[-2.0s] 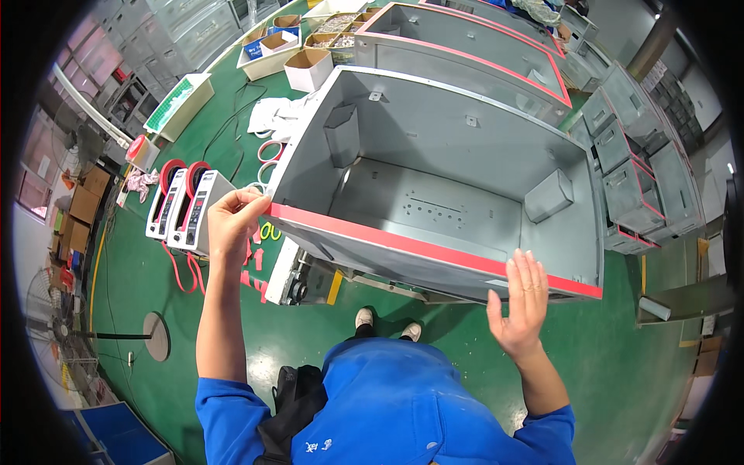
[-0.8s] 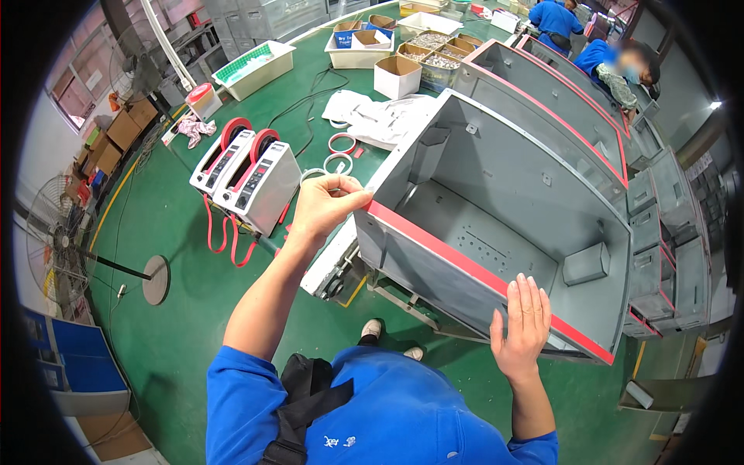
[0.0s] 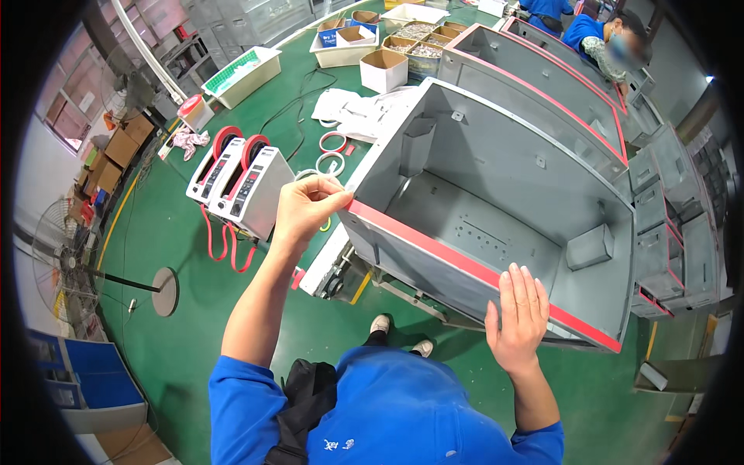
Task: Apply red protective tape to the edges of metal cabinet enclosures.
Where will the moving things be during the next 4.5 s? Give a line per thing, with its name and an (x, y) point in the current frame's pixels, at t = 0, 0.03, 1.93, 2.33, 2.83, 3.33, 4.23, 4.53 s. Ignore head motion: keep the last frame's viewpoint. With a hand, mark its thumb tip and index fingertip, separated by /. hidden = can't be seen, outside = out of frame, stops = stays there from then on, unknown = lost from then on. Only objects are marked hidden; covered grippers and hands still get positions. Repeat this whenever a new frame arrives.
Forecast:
gray metal cabinet enclosure: (482, 221) (482, 221) (492, 231) (490, 229) (507, 249) (513, 246) (527, 325) (535, 322)
long red tape strip: (482, 273) (481, 272) (491, 284) (496, 294) (529, 335) (553, 326) (612, 368) (630, 335)
left hand: (348, 196)/(342, 198) (348, 196)/(342, 197) (361, 207)/(392, 189) (366, 224)/(384, 221) (410, 370)/(463, 331) (418, 263)/(424, 224) (516, 279)/(559, 268) (526, 331)/(541, 310)
right hand: (497, 303)/(506, 275) (496, 303)/(506, 275) (514, 311)/(536, 291) (609, 341)/(625, 336) (551, 347)/(576, 328) (393, 327)/(398, 319) (465, 418)/(465, 401) (506, 425)/(501, 415)

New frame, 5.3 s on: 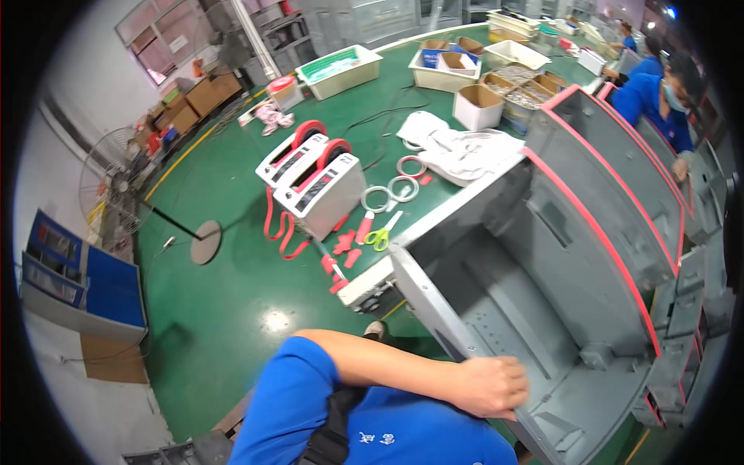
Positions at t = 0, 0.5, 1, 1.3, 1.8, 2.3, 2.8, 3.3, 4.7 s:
long red tape strip: (270, 223) (268, 195) (262, 232) (231, 296) (229, 276) (463, 442) outside (555, 437) (538, 419)
left hand: (512, 418)/(518, 396) (275, 202)/(269, 197) (260, 211)/(260, 212) (187, 273)/(186, 275) (288, 303)/(289, 296) (359, 352)/(362, 348) (389, 247)/(388, 247) (390, 203)/(385, 204) (382, 188)/(375, 193)
right hand: (534, 417)/(531, 418) (430, 390)/(433, 392) (394, 381)/(394, 383) (371, 332)/(372, 332) (281, 305)/(286, 298) (515, 463)/(530, 462) outside outside outside

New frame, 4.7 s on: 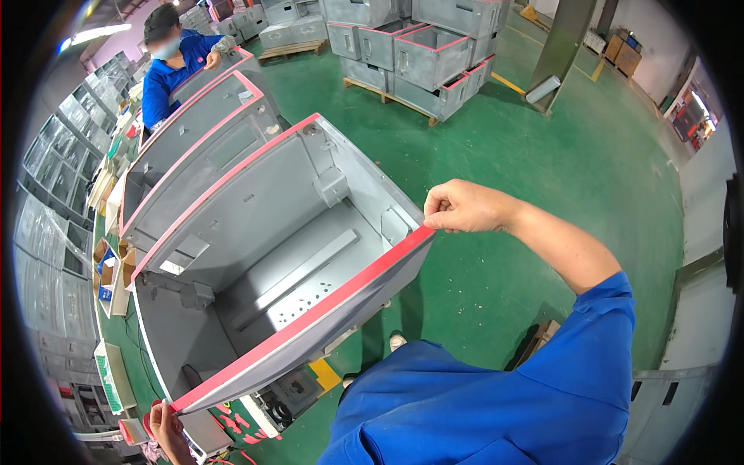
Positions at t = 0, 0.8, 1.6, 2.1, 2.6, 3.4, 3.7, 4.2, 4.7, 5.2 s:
long red tape strip: (308, 319) (310, 317) (309, 319) (296, 331) (282, 338) (271, 345) (263, 351) (264, 351) (281, 338) (271, 345)
left hand: (161, 403)/(165, 409) (162, 403)/(165, 408) (163, 405)/(165, 409) (167, 404)/(169, 408) (171, 402)/(172, 405) stops
right hand: (428, 225)/(435, 225) (426, 224)/(435, 225) (430, 223)/(433, 221) (434, 213)/(435, 211) (437, 210)/(440, 209) (444, 212)/(452, 199) (351, 314)/(341, 291) (352, 314)/(338, 290) (356, 310)/(343, 283) (359, 309)/(339, 287)

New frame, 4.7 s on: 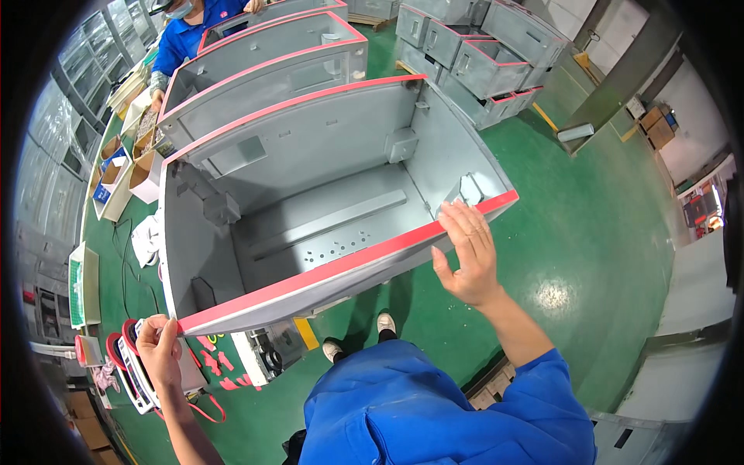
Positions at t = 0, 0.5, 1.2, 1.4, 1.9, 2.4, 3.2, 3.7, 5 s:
long red tape strip: (355, 260) (330, 267) (309, 272) (304, 274) (277, 289) (251, 306) (239, 316) (229, 319) (225, 323)
left hand: (169, 320)/(166, 326) (171, 322)/(169, 329) (176, 327)/(172, 333) (177, 327)/(172, 333) (178, 323)/(174, 331) (183, 320)/(178, 329) (184, 318)/(180, 326) (185, 317)/(182, 324) (191, 319)/(185, 319)
right hand: (440, 248)/(445, 217) (437, 250)/(435, 221) (439, 247)/(437, 219) (438, 248)/(437, 217) (360, 283)/(348, 254) (368, 278)/(352, 252) (337, 297)/(318, 268) (294, 311)/(266, 287) (296, 307)/(271, 285)

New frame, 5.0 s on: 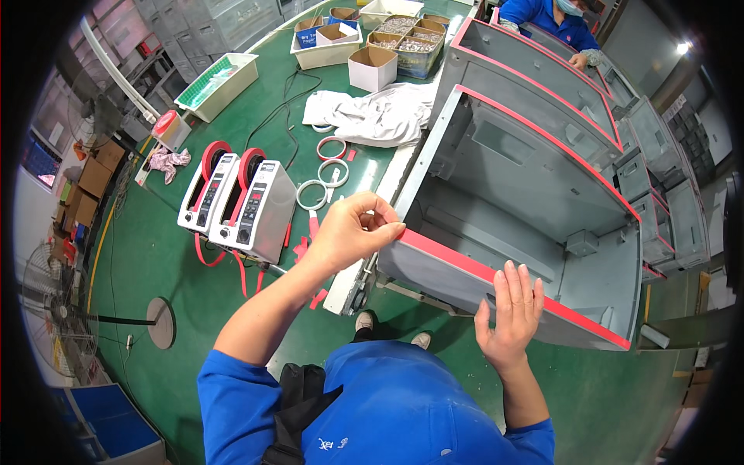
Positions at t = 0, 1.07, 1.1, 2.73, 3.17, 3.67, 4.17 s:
gray metal cabinet enclosure: (514, 230) (517, 241) (517, 240) (531, 247) stops
long red tape strip: (564, 144) (573, 156) (572, 155) (552, 156) stops
long red tape strip: (514, 287) (551, 310) (551, 310) (595, 325) stops
short red tape strip: (244, 279) hidden hidden (247, 281) (260, 345) (294, 370) (339, 376)
left hand: (399, 229)/(391, 222) (426, 203)/(430, 194) (427, 207)/(429, 198) (247, 277)/(243, 269) (264, 338)/(264, 337) (299, 368)/(307, 353) (329, 317)/(334, 309)
right hand: (491, 302)/(501, 274) (627, 342)/(636, 336) (628, 341)/(637, 334) (257, 301)/(258, 292) (270, 329)/(268, 311) (320, 383)/(321, 379) (469, 398)/(469, 388)

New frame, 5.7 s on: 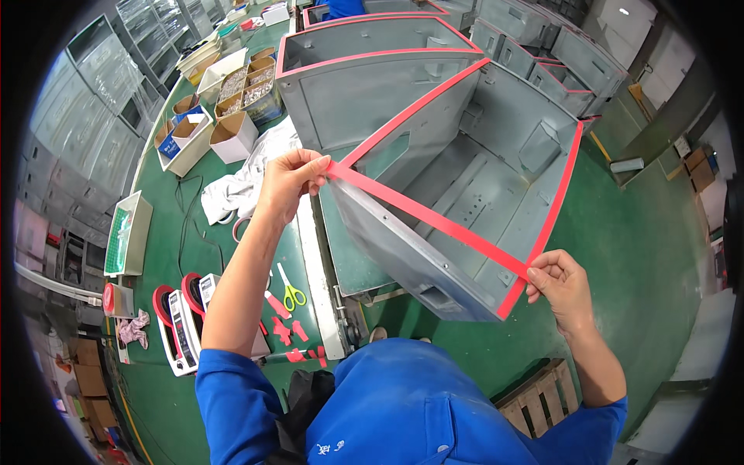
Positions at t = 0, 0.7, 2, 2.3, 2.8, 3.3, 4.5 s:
short red tape strip: (428, 216) (518, 262) (420, 247) stops
left hand: (327, 160)/(324, 163) (456, 275)/(450, 274) (320, 163)/(321, 168) stops
right hand: (532, 270)/(534, 268) (587, 279)/(586, 284) (505, 304)/(506, 306) (505, 305)/(506, 306) (503, 307)/(505, 308) (502, 306)/(505, 309) (512, 324)/(515, 311)

